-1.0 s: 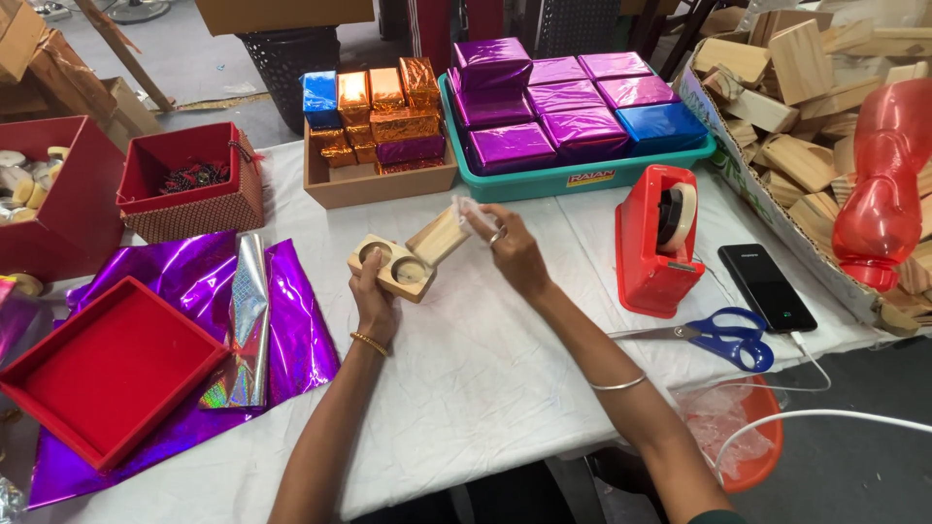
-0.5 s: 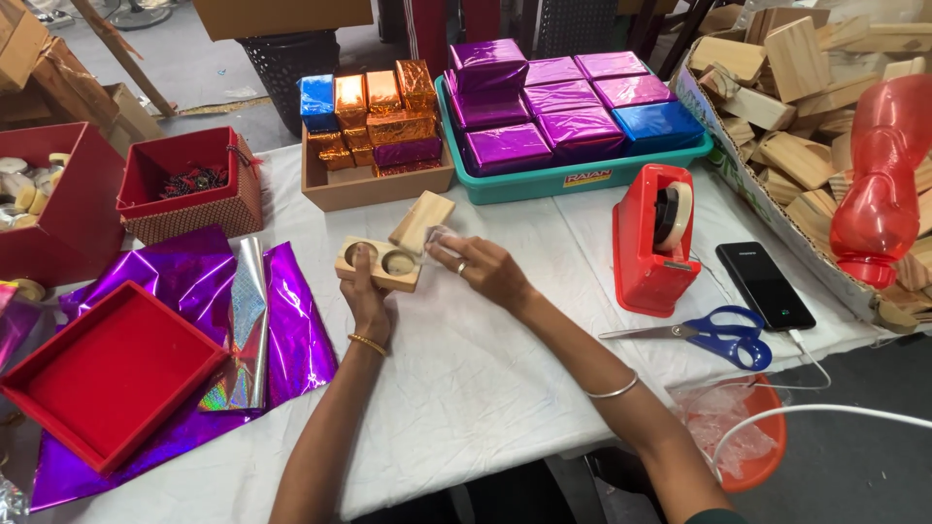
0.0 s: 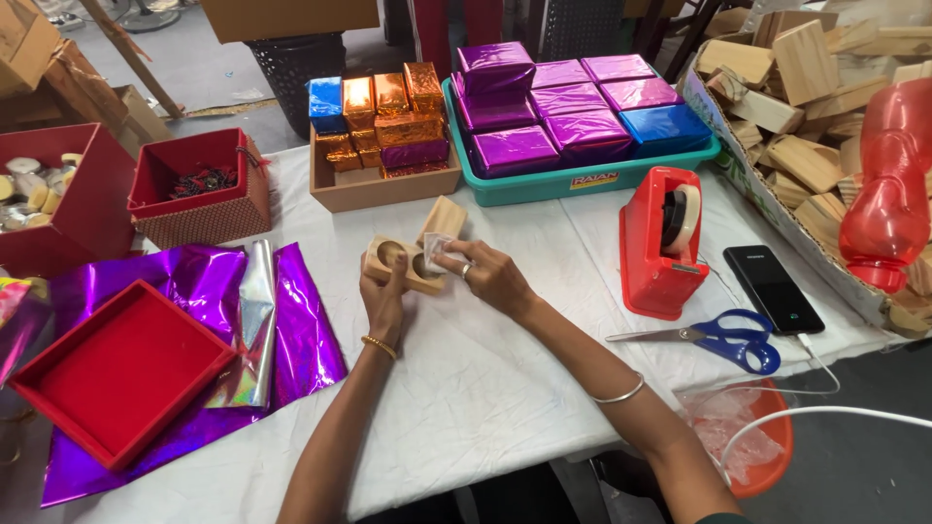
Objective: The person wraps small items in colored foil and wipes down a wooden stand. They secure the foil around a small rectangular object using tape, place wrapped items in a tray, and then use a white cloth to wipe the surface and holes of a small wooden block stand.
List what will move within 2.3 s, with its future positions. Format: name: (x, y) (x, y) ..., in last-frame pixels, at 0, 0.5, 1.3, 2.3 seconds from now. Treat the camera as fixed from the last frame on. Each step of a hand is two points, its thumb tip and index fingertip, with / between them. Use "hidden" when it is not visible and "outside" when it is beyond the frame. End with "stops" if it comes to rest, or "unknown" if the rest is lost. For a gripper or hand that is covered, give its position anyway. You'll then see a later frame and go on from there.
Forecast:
wooden two-hole block with swivel lid: (412, 261) (429, 271) (432, 274) (416, 246)
small white cloth: (435, 252) (442, 281) hidden (495, 215)
left hand: (405, 254)/(397, 253) (422, 264)/(416, 244) (422, 268)/(419, 249) (396, 243)/(351, 220)
right hand: (458, 264)/(435, 255) (449, 264)/(436, 246) (467, 230)/(462, 213) (485, 206)/(490, 215)

